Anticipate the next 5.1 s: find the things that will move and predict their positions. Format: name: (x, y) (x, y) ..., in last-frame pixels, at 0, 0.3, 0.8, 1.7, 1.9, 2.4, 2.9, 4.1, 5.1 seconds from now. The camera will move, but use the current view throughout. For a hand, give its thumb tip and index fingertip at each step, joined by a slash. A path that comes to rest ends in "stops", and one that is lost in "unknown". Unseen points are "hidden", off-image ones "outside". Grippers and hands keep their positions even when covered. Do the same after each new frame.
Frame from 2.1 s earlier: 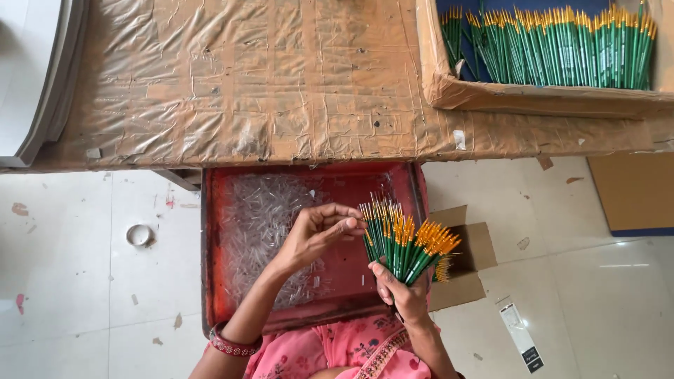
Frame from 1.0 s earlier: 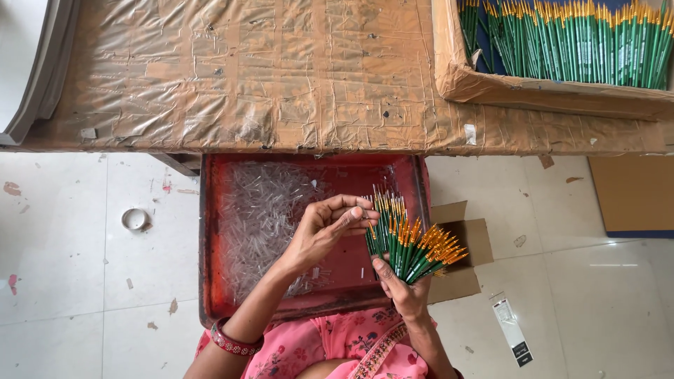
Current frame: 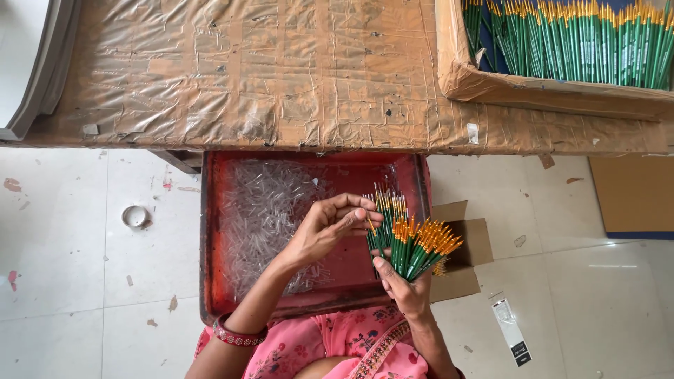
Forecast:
bunch of green paintbrushes: (417, 253) (416, 253) (406, 235) (409, 249) (374, 250) (365, 243) (391, 229) (420, 249) (413, 239)
left hand: (359, 211)/(372, 207) (361, 215)/(369, 215) (351, 219)/(346, 207) (359, 211)/(361, 214) (349, 199)/(348, 204) (323, 187)/(330, 183) (322, 202)/(329, 191) (360, 206)/(371, 204) (363, 218)/(362, 212)
right hand: (382, 259)/(385, 252) (381, 261)/(383, 253) (386, 239)/(391, 244) (374, 259)/(377, 253) (373, 252)/(377, 253) (352, 261)/(351, 264) (372, 240)/(369, 246) (385, 255)/(385, 251) (385, 247)/(382, 244)

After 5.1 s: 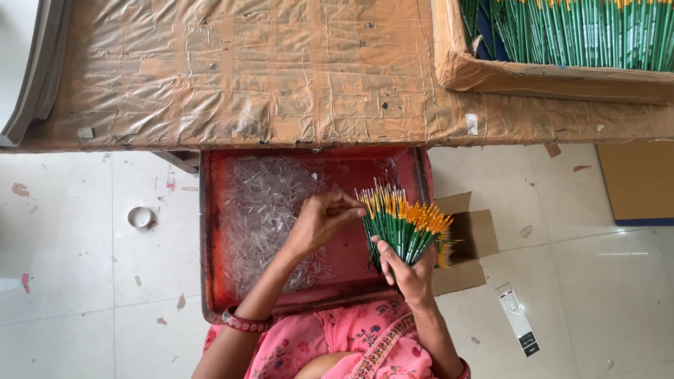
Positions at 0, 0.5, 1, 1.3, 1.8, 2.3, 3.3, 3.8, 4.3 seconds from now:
bunch of green paintbrushes: (410, 234) (416, 247) (408, 234) (412, 243) (406, 245) (395, 220) (410, 227) (423, 253) (392, 247)
single green paintbrush: hidden hidden hidden hidden hidden hidden hidden (377, 240) (365, 233)
left hand: (359, 214)/(358, 208) (361, 206)/(368, 204) (352, 215)/(349, 202) (350, 204)/(362, 200) (358, 211)/(355, 213) (300, 225)/(301, 224) (338, 222)/(339, 214) (351, 204)/(364, 198) (355, 205)/(358, 199)
right hand: (381, 242)/(378, 239) (380, 253)/(379, 251) (384, 238)/(383, 231) (376, 255)/(378, 249) (373, 253)/(371, 248) (386, 229)/(393, 238) (386, 235)/(380, 231) (378, 258)/(384, 264) (374, 252)/(375, 254)

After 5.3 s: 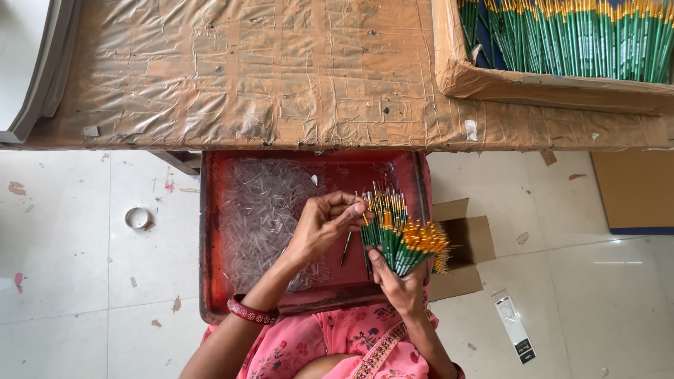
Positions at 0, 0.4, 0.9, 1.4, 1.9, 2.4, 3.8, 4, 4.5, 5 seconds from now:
bunch of green paintbrushes: (412, 247) (413, 238) (416, 248) (396, 236) (418, 247) (382, 243) (396, 220) (395, 219) (396, 223) (403, 221)
left hand: (358, 206)/(365, 205) (345, 215)/(343, 208) (351, 204)/(363, 200) (343, 216)/(343, 200) (349, 205)/(362, 201) (351, 209)/(351, 198) (309, 218)/(303, 210) (296, 242)/(299, 241) (308, 248)/(313, 246) (320, 253)/(321, 250)
right hand: (374, 254)/(374, 256) (380, 242)/(376, 235) (376, 256)/(377, 249) (376, 240)/(378, 231) (376, 257)/(379, 249) (369, 246)/(373, 239) (392, 226)/(397, 224) (381, 228)/(387, 226) (377, 233)/(376, 228) (380, 233)/(376, 229)

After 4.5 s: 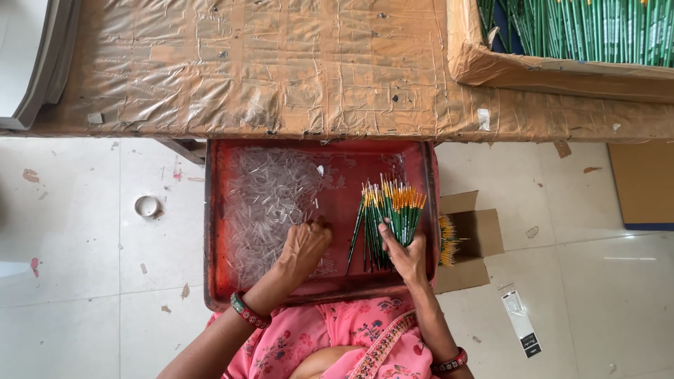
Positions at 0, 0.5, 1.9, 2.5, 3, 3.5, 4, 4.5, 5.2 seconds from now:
bunch of green paintbrushes: (403, 217) (411, 215) (405, 224) (419, 245) (404, 213) (368, 229) (396, 220) (424, 220) (427, 240)
left hand: (315, 240)/(319, 238) (327, 246)/(327, 242) (356, 217)/(365, 204) (352, 197)/(363, 193) (312, 187)/(304, 179) (301, 200)/(290, 193) (309, 201)/(313, 196) (320, 200)/(323, 192) (359, 186)/(376, 183)
right hand: (384, 227)/(383, 221) (387, 227)/(383, 222) (391, 228)/(397, 217) (382, 250)/(383, 247) (397, 221)/(400, 217) (359, 247)/(355, 255) (382, 233)/(376, 242) (402, 229)/(392, 223) (387, 250)/(393, 248)

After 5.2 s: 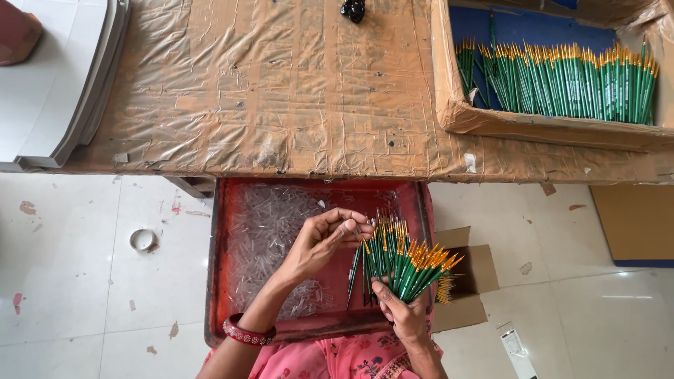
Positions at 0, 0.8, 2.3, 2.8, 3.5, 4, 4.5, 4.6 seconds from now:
bunch of green paintbrushes: (417, 272) (408, 262) (411, 274) (376, 256) (355, 263) (375, 251) (388, 240) (395, 238)
left hand: (349, 221)/(364, 219) (352, 242)/(356, 234) (353, 233)/(364, 231) (353, 270)/(345, 234) (300, 215)/(301, 213) (326, 222)/(331, 217) (291, 222)/(296, 221) (290, 222)/(296, 224)
right hand: (380, 284)/(385, 281) (381, 275)/(376, 273) (379, 288)/(380, 282) (380, 263)/(381, 257) (352, 273)/(350, 272) (373, 268)/(376, 270) (383, 255)/(383, 256) (384, 253)/(385, 258)

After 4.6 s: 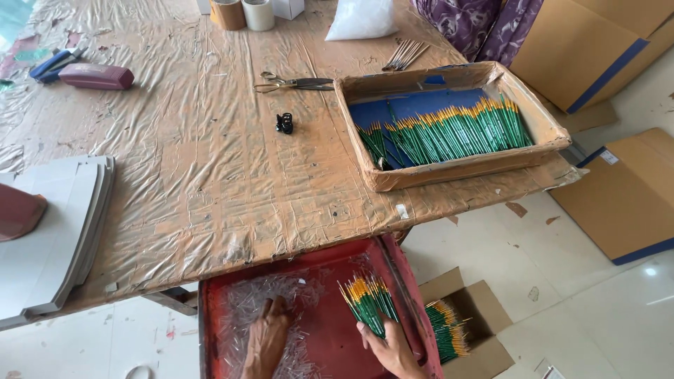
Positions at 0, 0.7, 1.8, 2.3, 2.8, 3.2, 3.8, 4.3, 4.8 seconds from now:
bunch of green paintbrushes: (366, 307) (383, 333) (379, 331) (389, 342) (363, 331) (379, 338) (360, 321) (357, 322) (365, 320)
left hand: (268, 321)/(275, 322) (313, 313)/(324, 306) (325, 323)/(327, 309) (313, 314)/(325, 307) (318, 332)/(313, 321) (318, 325)/(330, 317) (274, 324)/(274, 303) (278, 361)/(281, 361) (289, 342)/(292, 336)
right hand: (360, 325)/(363, 330) (356, 359)/(357, 359) (357, 354)/(356, 353) (360, 365)/(361, 359) (355, 342)/(354, 334) (356, 364)/(356, 362) (361, 331)/(362, 317) (349, 339)/(347, 347) (356, 334)/(350, 339)

